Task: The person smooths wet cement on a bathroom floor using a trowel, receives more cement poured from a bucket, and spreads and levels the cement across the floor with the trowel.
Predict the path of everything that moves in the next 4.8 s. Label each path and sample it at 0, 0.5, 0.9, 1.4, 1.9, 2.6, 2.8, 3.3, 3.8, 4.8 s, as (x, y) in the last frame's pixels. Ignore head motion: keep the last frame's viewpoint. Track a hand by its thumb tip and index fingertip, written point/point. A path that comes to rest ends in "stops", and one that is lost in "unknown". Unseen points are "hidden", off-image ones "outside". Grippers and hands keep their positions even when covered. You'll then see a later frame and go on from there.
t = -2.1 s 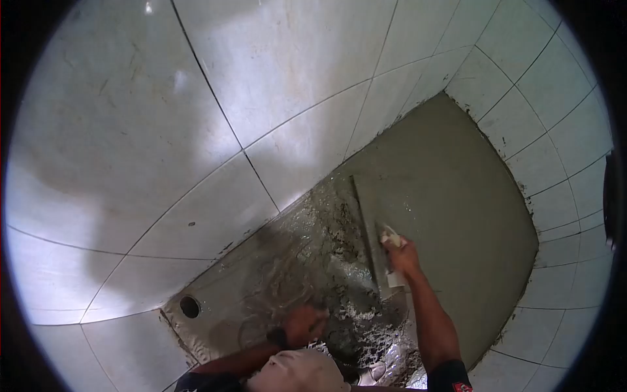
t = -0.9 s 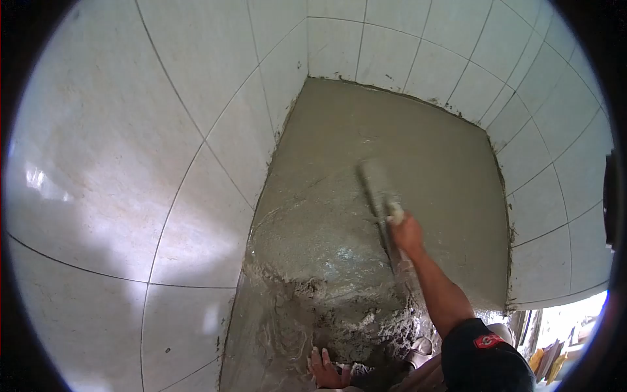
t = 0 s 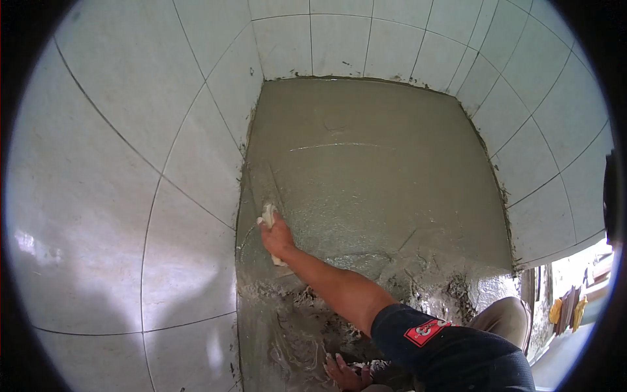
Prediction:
long rectangular cement trowel: (270, 216) (408, 198) (305, 197) (313, 198) (417, 190) (345, 201) (320, 221) (309, 183) (306, 256) (298, 226)
right hand: (262, 219)/(274, 207) (413, 191)/(407, 195) (306, 188)/(302, 192) (306, 199)/(312, 199) (423, 194)/(421, 194) (351, 205)/(353, 204) (331, 230)/(330, 220) (316, 178)/(320, 177) (326, 262)/(316, 249) (306, 232)/(307, 228)

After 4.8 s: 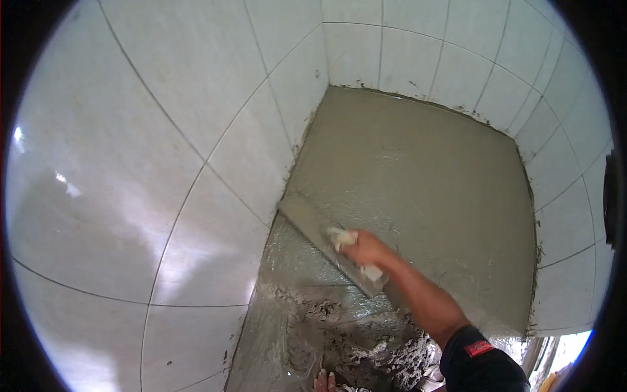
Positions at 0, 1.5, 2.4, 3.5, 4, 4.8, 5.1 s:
long rectangular cement trowel: (333, 241) (367, 218) (331, 242) (350, 296) (412, 293) (400, 278) (425, 263)
right hand: (339, 249)/(342, 244) (369, 219)/(370, 217) (355, 257)/(350, 241) (377, 310)/(369, 294) (425, 316)/(427, 298) (404, 294)/(401, 280) (425, 279)/(428, 268)

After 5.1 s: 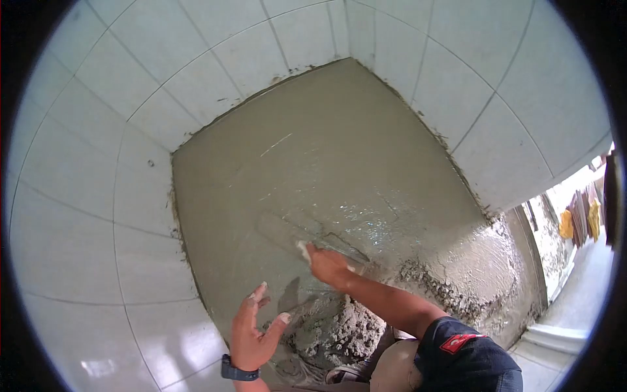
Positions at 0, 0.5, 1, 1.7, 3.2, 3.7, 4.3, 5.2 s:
long rectangular cement trowel: (306, 249) (420, 205) (276, 246) (335, 193) (381, 195) (228, 276) (266, 233) (281, 221)
left hand: (287, 319)/(265, 290) (291, 303)/(274, 281) (282, 320)/(264, 301) (293, 338)/(269, 317) (286, 335)/(259, 311) (276, 352)/(253, 334) (296, 363)/(270, 336) (304, 358)/(283, 333)
right hand: (314, 262)/(313, 249) (417, 212)/(424, 206) (283, 257)/(283, 249) (337, 208)/(343, 199) (377, 196)/(378, 190) (232, 291)/(232, 272) (266, 245)/(271, 227) (286, 237)/(285, 217)

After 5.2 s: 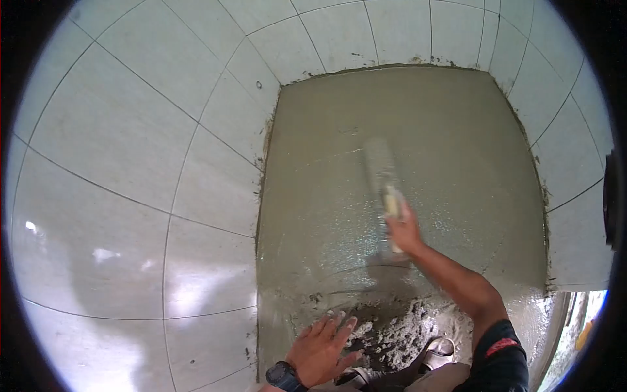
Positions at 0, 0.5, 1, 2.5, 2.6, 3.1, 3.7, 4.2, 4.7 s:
long rectangular cement trowel: (389, 199) (320, 194) (458, 192) (419, 282) (422, 289) (430, 322) (398, 367) (357, 332) (328, 339)
left hand: (359, 353)/(350, 318) (319, 365)/(307, 334) (361, 352)/(358, 319) (265, 378)/(247, 362) outside/(269, 388) outside outside/(306, 383) (231, 381)/(215, 372) outside
right hand: (388, 217)/(394, 198) (314, 208)/(325, 191) (453, 202)/(464, 191) (434, 297)/(432, 287) (439, 302)/(439, 289) (445, 334)/(450, 329) (397, 371)/(408, 351) (354, 338)/(365, 330) (320, 347)/(330, 340)

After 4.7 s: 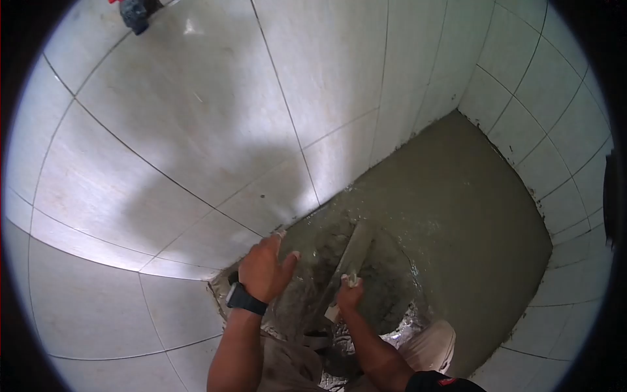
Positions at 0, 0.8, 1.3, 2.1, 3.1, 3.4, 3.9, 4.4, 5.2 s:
long rectangular cement trowel: (351, 272) (351, 250) (373, 259) (348, 255) (396, 215) (358, 242) (353, 246) (415, 210) (323, 261)
left hand: (296, 256)/(283, 237) (318, 309)/(307, 273) (320, 312)/(307, 274) (339, 327)/(333, 285) (290, 306)/(273, 274) (297, 305)/(281, 270) (334, 318)/(323, 275) (308, 351)/(297, 312) (319, 356)/(313, 313)
right hand: (342, 272)/(349, 275) (354, 259)/(357, 253) (371, 265)/(379, 255) (352, 266)/(358, 256) (394, 220)/(404, 214) (358, 245)/(367, 236) (358, 257)/(367, 247) (414, 210)/(424, 204) (330, 266)/(336, 256)

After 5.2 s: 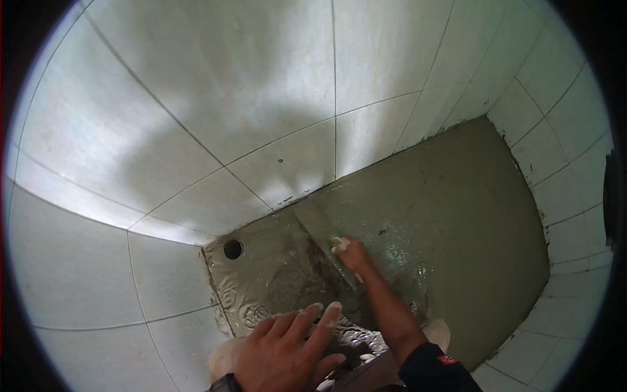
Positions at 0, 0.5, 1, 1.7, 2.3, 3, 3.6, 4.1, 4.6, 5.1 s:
long rectangular cement trowel: (330, 243) (340, 247) (343, 244) (323, 254) (436, 200) (320, 246) (394, 237) (412, 237) (332, 239) (355, 230)
left hand: (331, 358)/(334, 308) (340, 354)/(338, 308) (346, 365)/(354, 323) (344, 361)/(361, 318) (280, 351)/(275, 312) (338, 369)/(354, 325) (349, 370)/(364, 325) (345, 368)/(357, 320) (351, 355)/(367, 309) (351, 364)/(369, 323)
right hand: (337, 249)/(344, 239) (351, 260)/(349, 248) (354, 256)/(357, 243) (331, 257)/(335, 246) (436, 200)/(445, 198) (327, 253)/(334, 243) (393, 248)/(396, 241) (414, 237)/(422, 237) (329, 246)/(339, 246) (358, 240)/(360, 235)

